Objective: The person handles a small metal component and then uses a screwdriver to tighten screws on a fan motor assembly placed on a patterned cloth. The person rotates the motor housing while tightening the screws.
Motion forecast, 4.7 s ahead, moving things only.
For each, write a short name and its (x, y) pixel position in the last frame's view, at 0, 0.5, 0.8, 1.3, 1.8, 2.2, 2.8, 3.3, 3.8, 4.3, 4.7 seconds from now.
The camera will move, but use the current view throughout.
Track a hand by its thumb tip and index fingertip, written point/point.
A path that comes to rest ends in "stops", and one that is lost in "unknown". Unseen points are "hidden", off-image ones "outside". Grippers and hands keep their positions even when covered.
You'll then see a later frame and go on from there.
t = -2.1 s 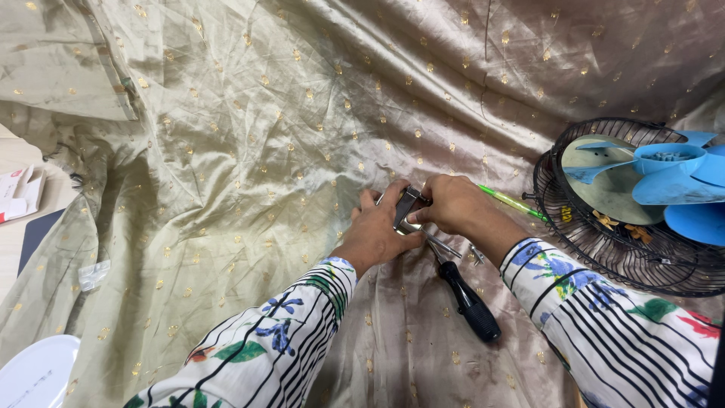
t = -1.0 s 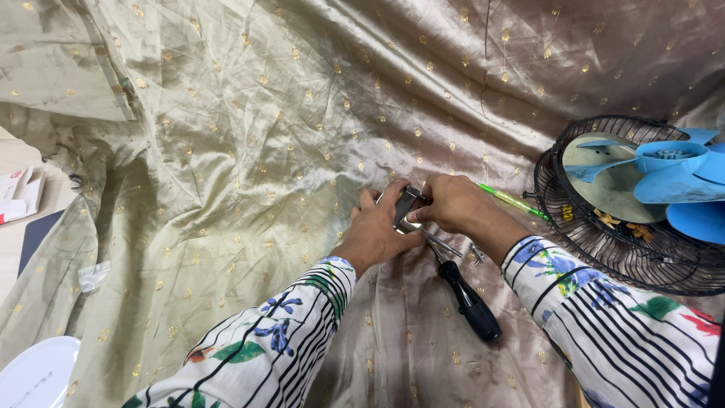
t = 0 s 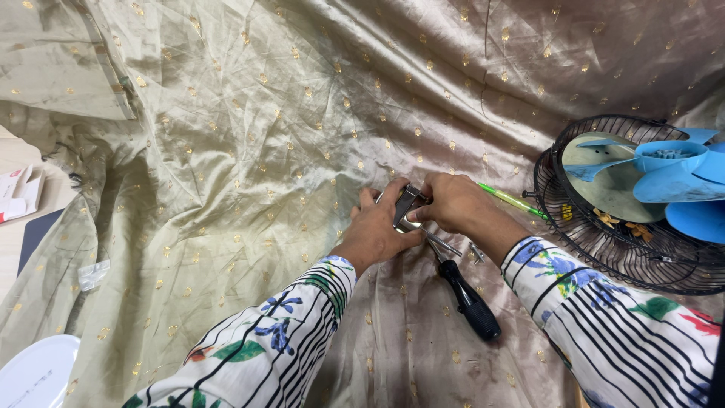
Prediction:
right hand: (411, 222)/(429, 199) (411, 221)/(430, 199) (409, 221)/(430, 197) (407, 218)/(432, 184) (408, 218)/(431, 190) (410, 221)/(431, 196) (411, 220)/(432, 193) (411, 220)/(433, 193) (411, 220)/(430, 197) (411, 220)/(428, 196) (411, 221)/(428, 206)

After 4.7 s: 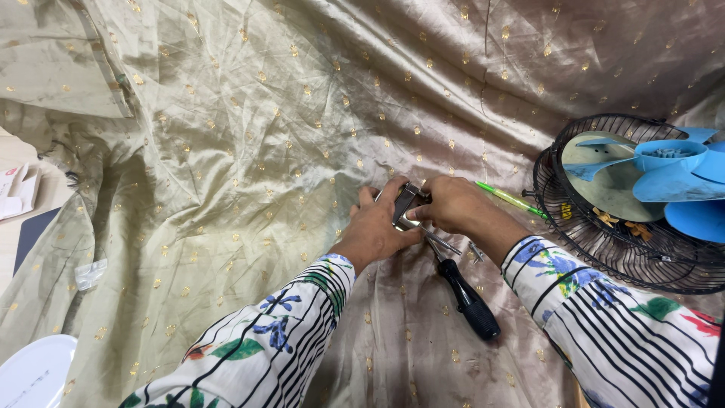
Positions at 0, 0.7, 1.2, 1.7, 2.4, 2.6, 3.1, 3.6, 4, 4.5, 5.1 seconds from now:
right hand: (410, 220)/(427, 205) (411, 219)/(428, 194) (411, 220)/(428, 203) (411, 219)/(427, 195) (409, 218)/(433, 193) (409, 221)/(426, 207) (407, 219)/(429, 186) (410, 220)/(430, 192) stops

